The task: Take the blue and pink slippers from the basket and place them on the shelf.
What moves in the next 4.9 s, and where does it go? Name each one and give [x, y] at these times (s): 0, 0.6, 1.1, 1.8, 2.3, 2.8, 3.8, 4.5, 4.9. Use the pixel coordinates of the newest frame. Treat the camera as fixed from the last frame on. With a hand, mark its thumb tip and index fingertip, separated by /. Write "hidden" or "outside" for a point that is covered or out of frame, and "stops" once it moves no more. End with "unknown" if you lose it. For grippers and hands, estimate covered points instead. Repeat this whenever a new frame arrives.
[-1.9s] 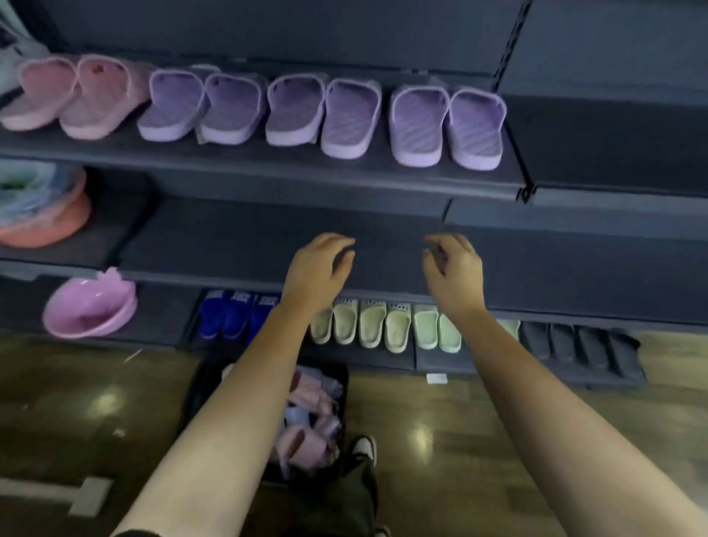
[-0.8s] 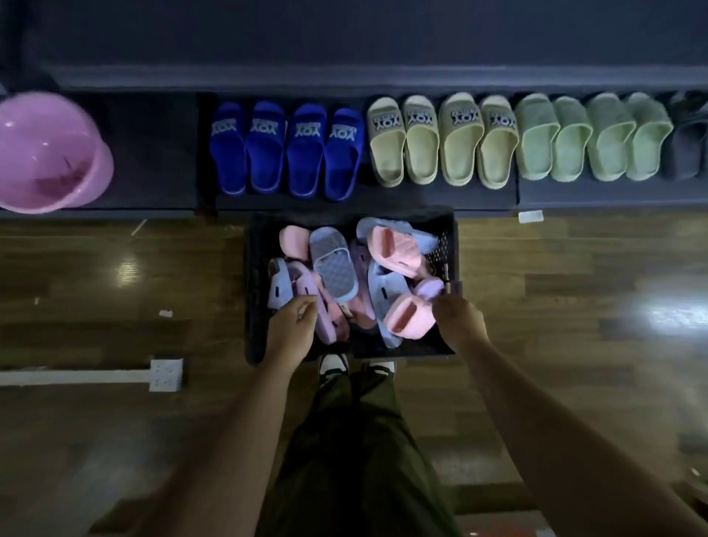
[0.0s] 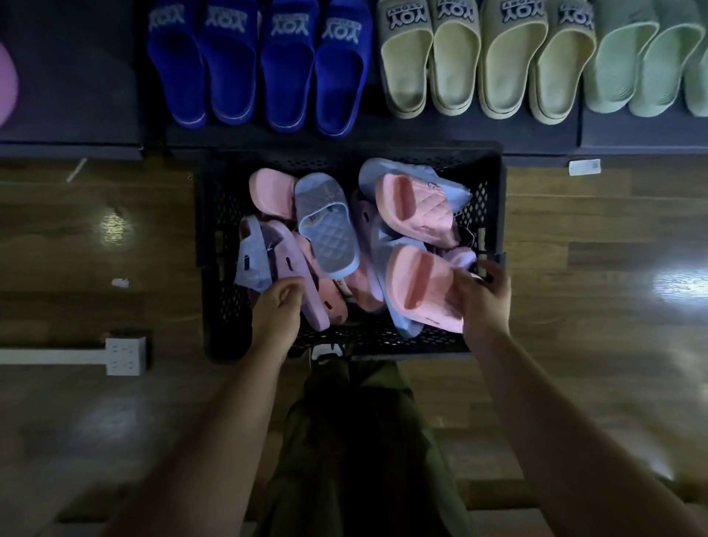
pink quilted slipper: [429, 290] [418, 267] [414, 277] [408, 278] [409, 278] [420, 310] hidden hidden hidden
pink quilted slipper with tag: [418, 209] [411, 204] [425, 210] [416, 213] [416, 214] [428, 240] hidden hidden hidden
light blue quilted slipper: [252, 255] [252, 255] [260, 271] [251, 229] [250, 227] [248, 225] hidden hidden hidden
light blue quilted slipper: [326, 224] [326, 224] [326, 224] [326, 224] [319, 224] [310, 225] hidden hidden hidden
left hand: [299, 283]/[310, 280] [293, 284]/[302, 280] [254, 267]/[261, 277] [297, 211]/[276, 220] unknown
right hand: [454, 273]/[476, 265] [438, 215]/[432, 225] [443, 220]/[440, 238] [437, 219]/[434, 236] [434, 218]/[429, 236] [454, 251]/[445, 263] unknown

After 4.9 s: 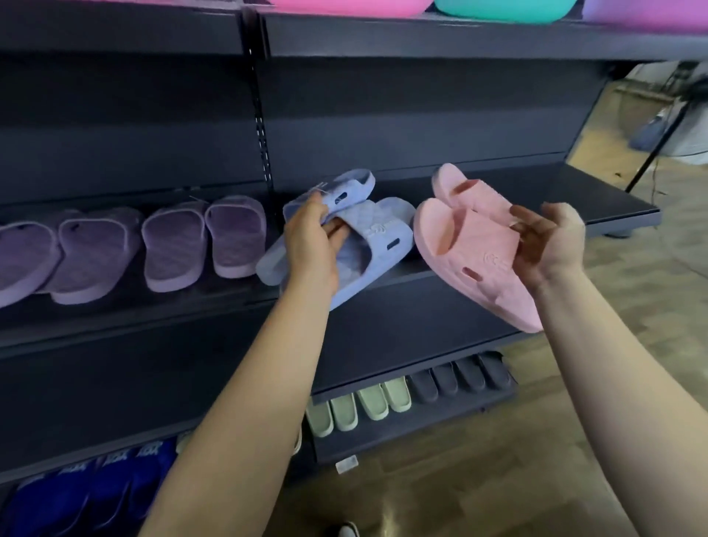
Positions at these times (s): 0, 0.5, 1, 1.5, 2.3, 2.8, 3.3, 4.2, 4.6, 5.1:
pink quilted slipper: [476, 264] [462, 224] [454, 216] [453, 213] [453, 213] [453, 213] [460, 210] [389, 211] stops
pink quilted slipper with tag: [473, 197] [479, 177] [498, 181] [489, 201] [489, 201] [489, 201] [499, 193] [451, 190] [469, 184] [438, 226]
light blue quilted slipper: [319, 210] [324, 210] [319, 222] [322, 217] [294, 226] [289, 216] [289, 230] stops
light blue quilted slipper: [371, 246] [385, 203] [376, 219] [373, 216] [347, 215] [345, 219] stops
left hand: [327, 201]/[338, 195] [357, 161]/[361, 160] [361, 177]/[360, 182] [350, 240]/[329, 229] [322, 258]/[299, 235] [334, 240]/[315, 223] [502, 233]/[466, 220] [421, 244]/[396, 222] [408, 238]/[395, 228] [218, 442]/[209, 432]
right hand: [540, 206]/[510, 211] [501, 166]/[486, 171] [466, 171]/[462, 173] [367, 244]/[369, 229] [345, 251]/[349, 230] [369, 223]/[368, 208] [495, 216]/[492, 213] [434, 228]/[436, 213] [437, 226]/[424, 222] [285, 373]/[272, 359]

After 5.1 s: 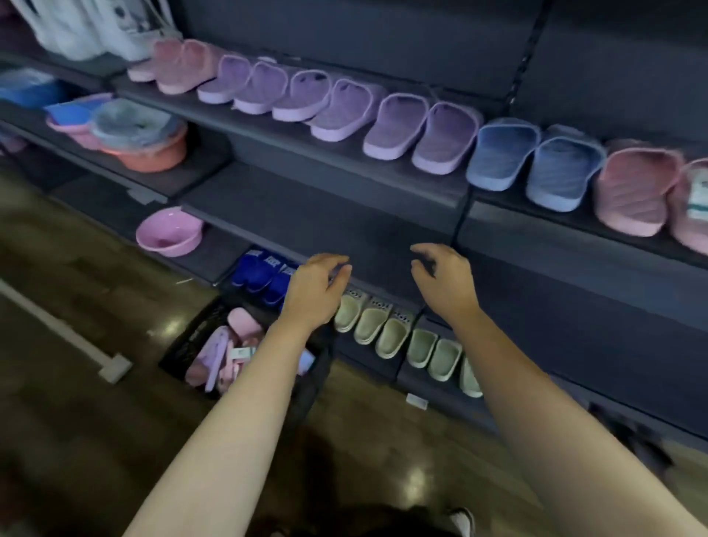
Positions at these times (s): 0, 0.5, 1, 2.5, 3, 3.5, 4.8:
light blue quilted slipper: [263, 373] [263, 373] [263, 373] [256, 355] [265, 344] [277, 354] [260, 354]
left hand: [347, 268]/[346, 263] [218, 286]/[226, 285] [183, 271]/[192, 272] [209, 343]/[211, 346] [209, 336]/[212, 338] [212, 337]/[216, 337] [209, 346]/[210, 348]
right hand: [415, 261]/[412, 246] [304, 300]/[304, 294] [261, 298]/[265, 297] [260, 355]/[268, 359] [277, 340]/[279, 342] [301, 337]/[307, 344] [270, 346]/[288, 341]

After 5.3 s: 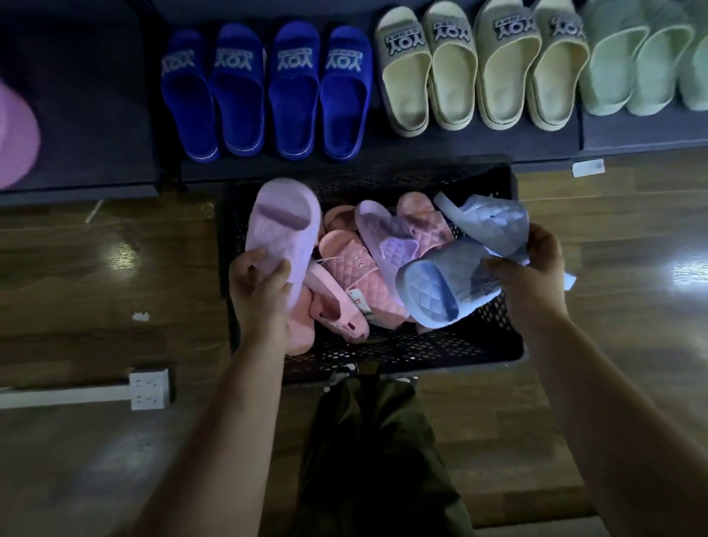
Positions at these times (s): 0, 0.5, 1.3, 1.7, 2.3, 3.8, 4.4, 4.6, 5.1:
light blue quilted slipper: [456, 282] [476, 293] [474, 266] [490, 255] [519, 277] hidden hidden hidden hidden
light blue quilted slipper: [494, 225] [516, 229] [537, 211] [554, 200] [589, 217] hidden hidden hidden hidden
purple quilted slipper: [280, 241] [328, 229] [353, 237] [356, 244] [361, 223] hidden hidden hidden hidden
purple quilted slipper: [386, 244] [386, 244] [386, 244] [401, 239] [408, 235] hidden hidden hidden hidden
left hand: [286, 262]/[269, 254] [345, 241]/[344, 251] [358, 234]/[351, 235] [384, 222]/[368, 230] [401, 225]/[346, 217] unknown
right hand: [482, 268]/[505, 236] [508, 273]/[534, 232] [516, 257]/[557, 222] [531, 248]/[567, 213] [565, 268]/[603, 226] unknown

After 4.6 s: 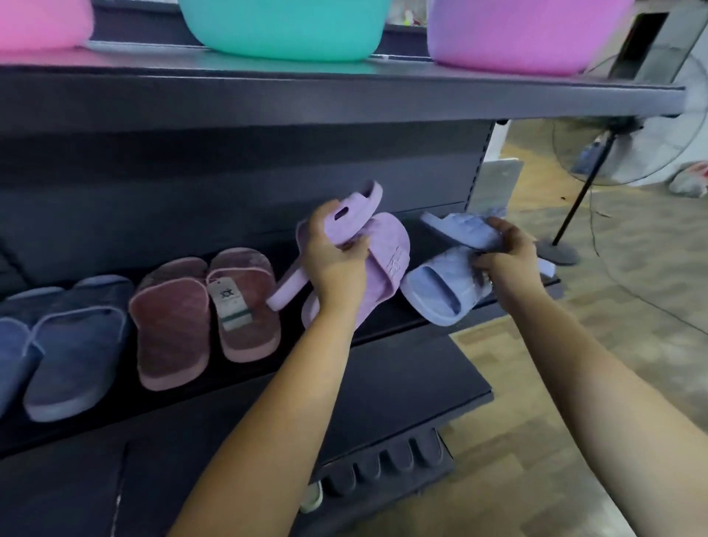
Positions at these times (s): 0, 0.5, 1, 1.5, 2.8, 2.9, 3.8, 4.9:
light blue quilted slipper: [450, 285] [453, 260] [453, 263] [453, 263] [453, 263] [453, 263] [490, 258] [469, 252]
light blue quilted slipper: [473, 234] [440, 219] [450, 219] [455, 223] [455, 223] [453, 217] [463, 220] [480, 246]
purple quilted slipper: [334, 235] [302, 279] [315, 261] [308, 272] [307, 289] stops
purple quilted slipper: [374, 266] [378, 276] [374, 287] [364, 283] [369, 272] stops
left hand: [361, 239]/[341, 206] [360, 251]/[335, 228] [317, 275]/[317, 260] [326, 306]/[305, 292] [388, 279]/[368, 273] [424, 270]/[403, 266] [452, 279]/[444, 244] [490, 297]/[434, 242]
right hand: [474, 260]/[483, 223] [448, 237]/[442, 211] [439, 245]/[433, 234] [346, 336]/[351, 299] [433, 253]/[424, 251] [463, 235]/[453, 232] [489, 228]/[483, 217] [475, 276]/[471, 259]

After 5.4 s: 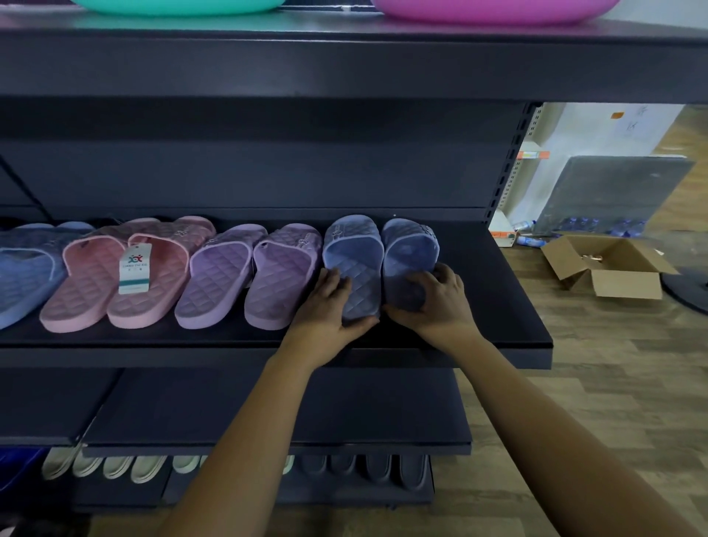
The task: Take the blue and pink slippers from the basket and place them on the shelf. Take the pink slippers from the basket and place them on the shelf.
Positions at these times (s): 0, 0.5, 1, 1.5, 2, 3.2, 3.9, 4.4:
light blue quilted slipper: [354, 267] [354, 274] [330, 292] hidden hidden hidden hidden hidden
light blue quilted slipper: [409, 261] [415, 271] [390, 295] hidden hidden hidden hidden hidden
left hand: [375, 316]/[349, 270] [369, 325]/[347, 281] [155, 406]/[162, 388] outside outside outside outside outside
right hand: [386, 310]/[406, 280] [394, 301]/[416, 288] [197, 385]/[195, 373] outside outside outside outside outside

